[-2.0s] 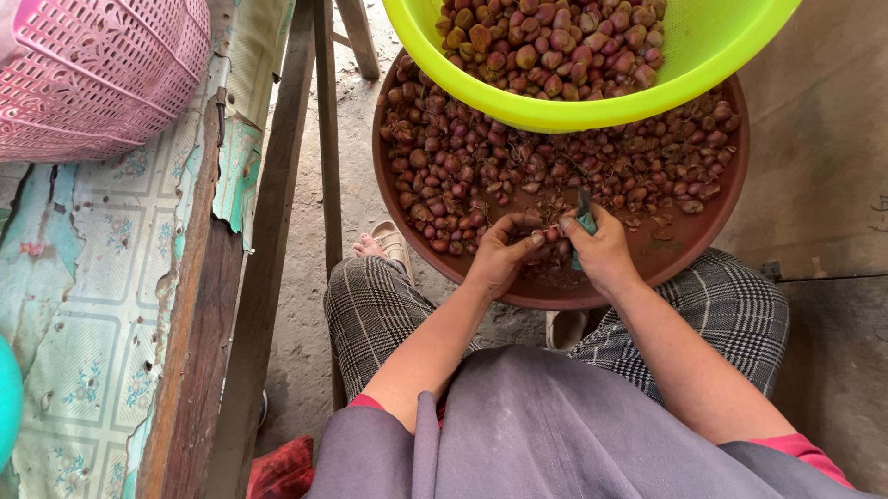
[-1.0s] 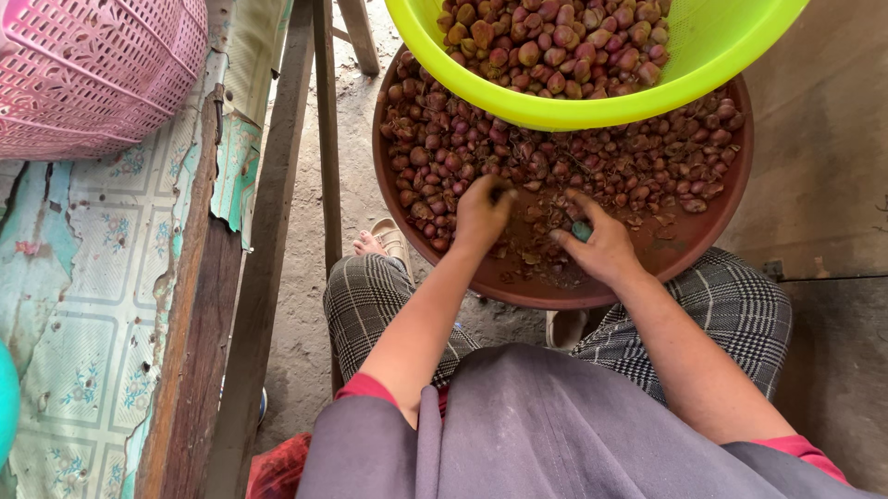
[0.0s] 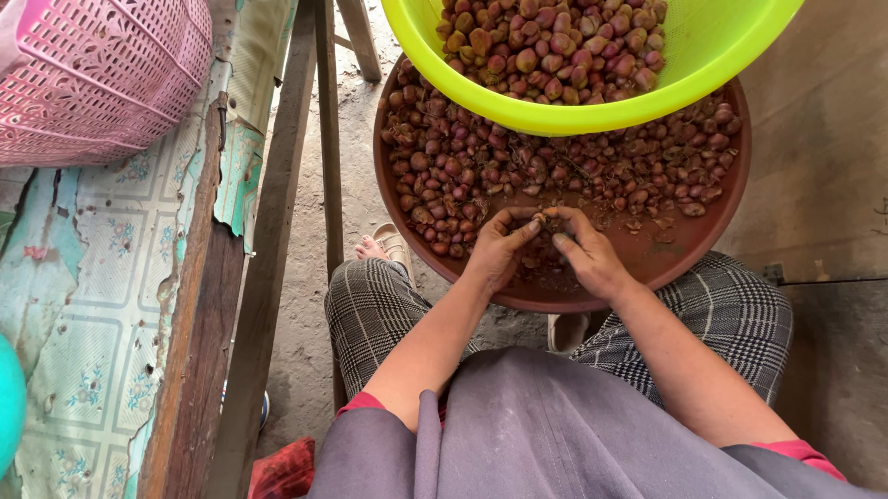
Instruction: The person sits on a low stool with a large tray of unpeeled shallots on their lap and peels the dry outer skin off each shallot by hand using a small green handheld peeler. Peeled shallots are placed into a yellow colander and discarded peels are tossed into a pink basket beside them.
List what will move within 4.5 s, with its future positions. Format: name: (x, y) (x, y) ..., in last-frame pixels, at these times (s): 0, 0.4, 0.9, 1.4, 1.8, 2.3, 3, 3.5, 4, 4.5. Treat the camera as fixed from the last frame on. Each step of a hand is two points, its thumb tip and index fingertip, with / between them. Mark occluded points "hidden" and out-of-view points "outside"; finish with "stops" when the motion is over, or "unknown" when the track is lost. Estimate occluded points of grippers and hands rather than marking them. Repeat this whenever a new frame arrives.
small green-handled peeling knife: (561, 229) (563, 230) (564, 231) (581, 233) (570, 250) (709, 12) (566, 220) (582, 205) (574, 213) (571, 221)
small red shallot: hidden hidden hidden hidden hidden hidden (538, 224) (551, 204) (547, 211) (547, 212)
left hand: (533, 223)/(534, 212) (541, 230)/(539, 222) (545, 233)/(543, 231) (537, 229)/(537, 223) (555, 227)/(557, 219) (489, 192)/(484, 182) (539, 235)/(537, 216) (545, 210)/(540, 198) (544, 214)/(531, 203) (541, 215)/(538, 208)
right hand: (559, 237)/(551, 213) (557, 233)/(556, 216) (559, 232)/(555, 216) (556, 236)/(555, 227) (570, 224)/(555, 221) (650, 8)/(647, 13) (547, 232)/(546, 224) (560, 202)/(561, 193) (567, 220)/(563, 192) (562, 225)/(558, 206)

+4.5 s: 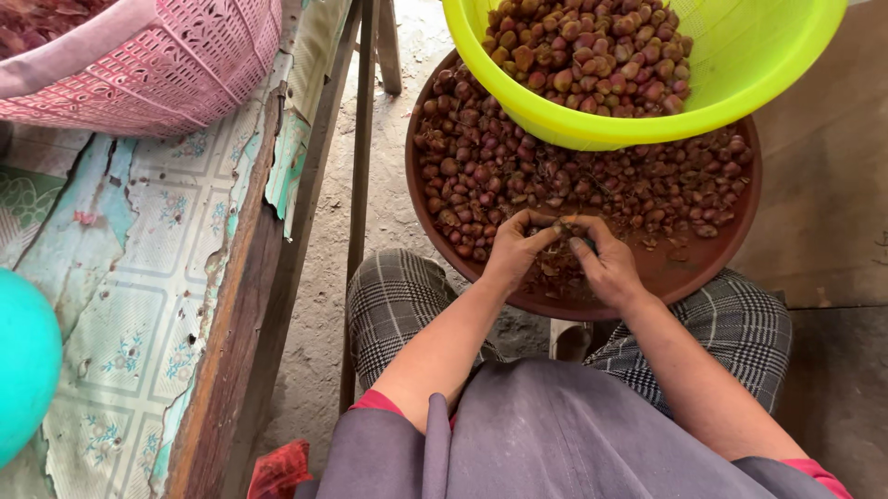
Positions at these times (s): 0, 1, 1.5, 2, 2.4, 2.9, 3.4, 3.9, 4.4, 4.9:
small green-handled peeling knife: (583, 238) (581, 259) (593, 236) (603, 233) (582, 246) (580, 244) (575, 254) (592, 257) stops
small red shallot: (561, 229) (554, 236) (560, 246) (564, 240) (560, 241) (569, 253) (541, 241) (556, 232) stops
left hand: (555, 231)/(551, 225) (550, 244)/(551, 224) (559, 252)/(555, 237) (558, 245)/(561, 230) (554, 243)/(552, 234) (573, 261)/(565, 246) (528, 223)/(543, 226) (550, 233)/(548, 229) (549, 237)/(548, 230) (552, 245)/(549, 226)
right hand: (575, 242)/(571, 224) (582, 246)/(568, 234) (571, 241)/(571, 230) (579, 233)/(585, 230) (576, 252)/(569, 230) (580, 241)/(574, 233) (551, 255)/(559, 240) (589, 237)/(582, 214) (584, 237)/(572, 225) (583, 239)/(571, 225)

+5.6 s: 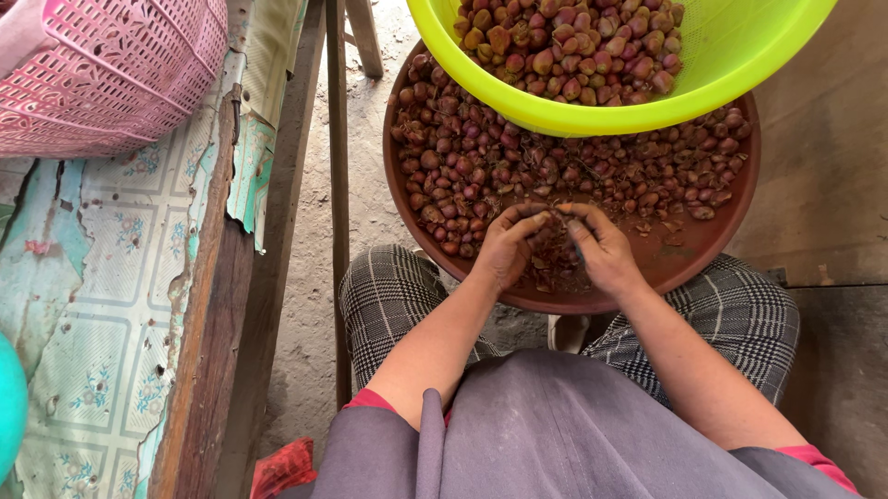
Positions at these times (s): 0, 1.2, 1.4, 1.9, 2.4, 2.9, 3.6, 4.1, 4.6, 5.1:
small green-handled peeling knife: (574, 243) (581, 249) (587, 244) (579, 253) (619, 218) (585, 230) (557, 214) (576, 213) (563, 223) (566, 220)
left hand: (537, 216)/(539, 206) (544, 228)/(537, 216) (540, 226)/(538, 217) (543, 225)/(536, 210) (524, 220)/(520, 208) (460, 175)/(463, 185) (523, 206)/(525, 201) (539, 219)/(535, 203) (537, 215)/(531, 209) (543, 219)/(538, 212)
right hand: (573, 225)/(564, 211) (575, 229)/(564, 220) (583, 223)/(572, 214) (572, 234)/(561, 214) (595, 225)/(609, 200) (581, 232)/(570, 212) (531, 214)/(535, 203) (549, 214)/(551, 205) (554, 223)/(552, 198) (559, 220)/(558, 215)

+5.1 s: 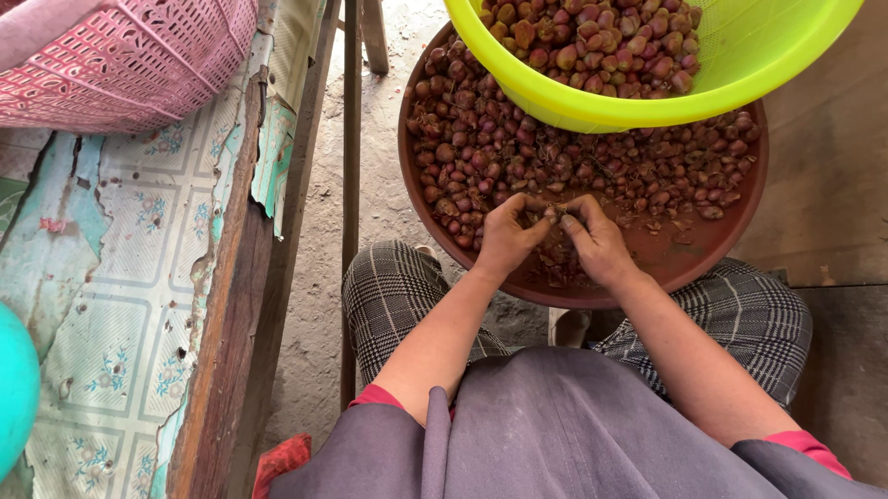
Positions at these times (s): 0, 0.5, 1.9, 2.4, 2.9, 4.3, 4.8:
small green-handled peeling knife: (573, 219) (581, 218) (578, 195) (570, 218) stops
small red shallot: hidden hidden hidden (542, 209) (546, 204) (557, 214) outside
left hand: (551, 217)/(545, 209) (554, 225)/(550, 221) (513, 191)/(516, 205) (541, 208)/(541, 207) (542, 207)/(538, 200) (556, 217)/(551, 211) (683, 29)/outside
right hand: (566, 219)/(565, 214) (561, 225)/(565, 216) (574, 199)/(574, 179) (551, 220)/(554, 200) (561, 214)/(558, 191) (569, 210)/(569, 203) (569, 217)/(567, 201)

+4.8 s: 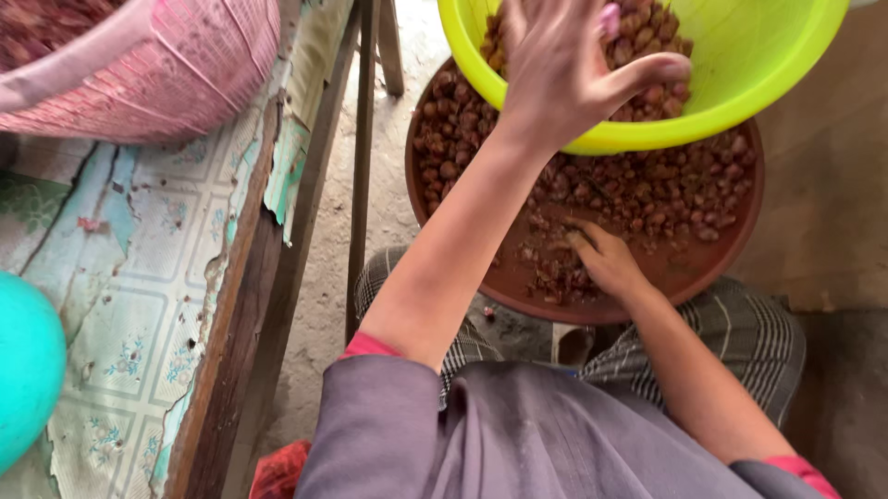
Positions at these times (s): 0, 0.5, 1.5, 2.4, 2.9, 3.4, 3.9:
small red shallot: hidden hidden (543, 228) (549, 226) (554, 229) (558, 242) (557, 240)
left hand: (666, 61)/outside (501, 220)/(509, 209) (540, 228)/(534, 223) (546, 229)/(543, 220) (551, 235)/(550, 228) (557, 255)/(557, 235) (557, 245)/(555, 229)
right hand: (572, 236)/(571, 220) (555, 244)/(563, 225) (559, 243)/(557, 222) (565, 241)/(563, 222) (563, 239)/(564, 230) (568, 234)/(570, 231) (570, 236)/(574, 231)

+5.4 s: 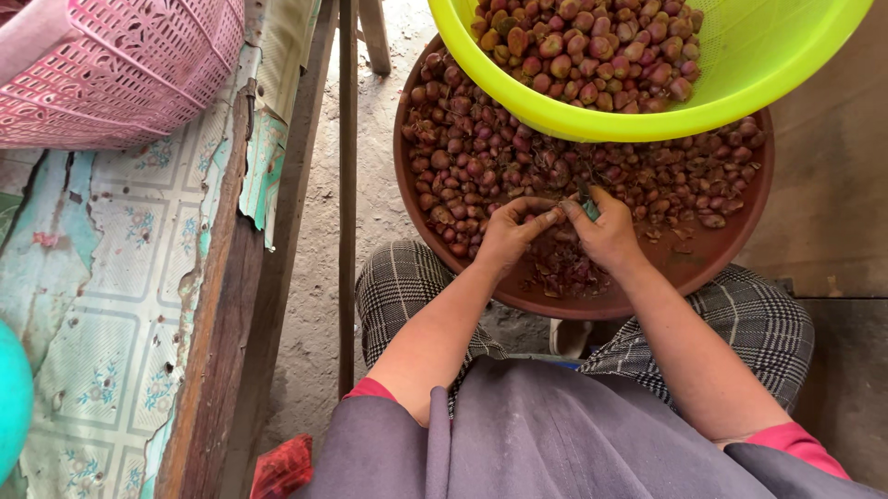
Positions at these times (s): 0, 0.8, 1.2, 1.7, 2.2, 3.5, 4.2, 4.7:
small green-handled peeling knife: (588, 207) (570, 221) (573, 220) (589, 224) (595, 217) (585, 244) hidden hidden
right hand: (566, 205)/(569, 202) (562, 222)/(562, 205) (566, 221)/(566, 218) (562, 227)/(571, 220) (562, 222)/(571, 186) (577, 220)/(563, 205) (576, 221)/(567, 202) (585, 213)/(586, 192)

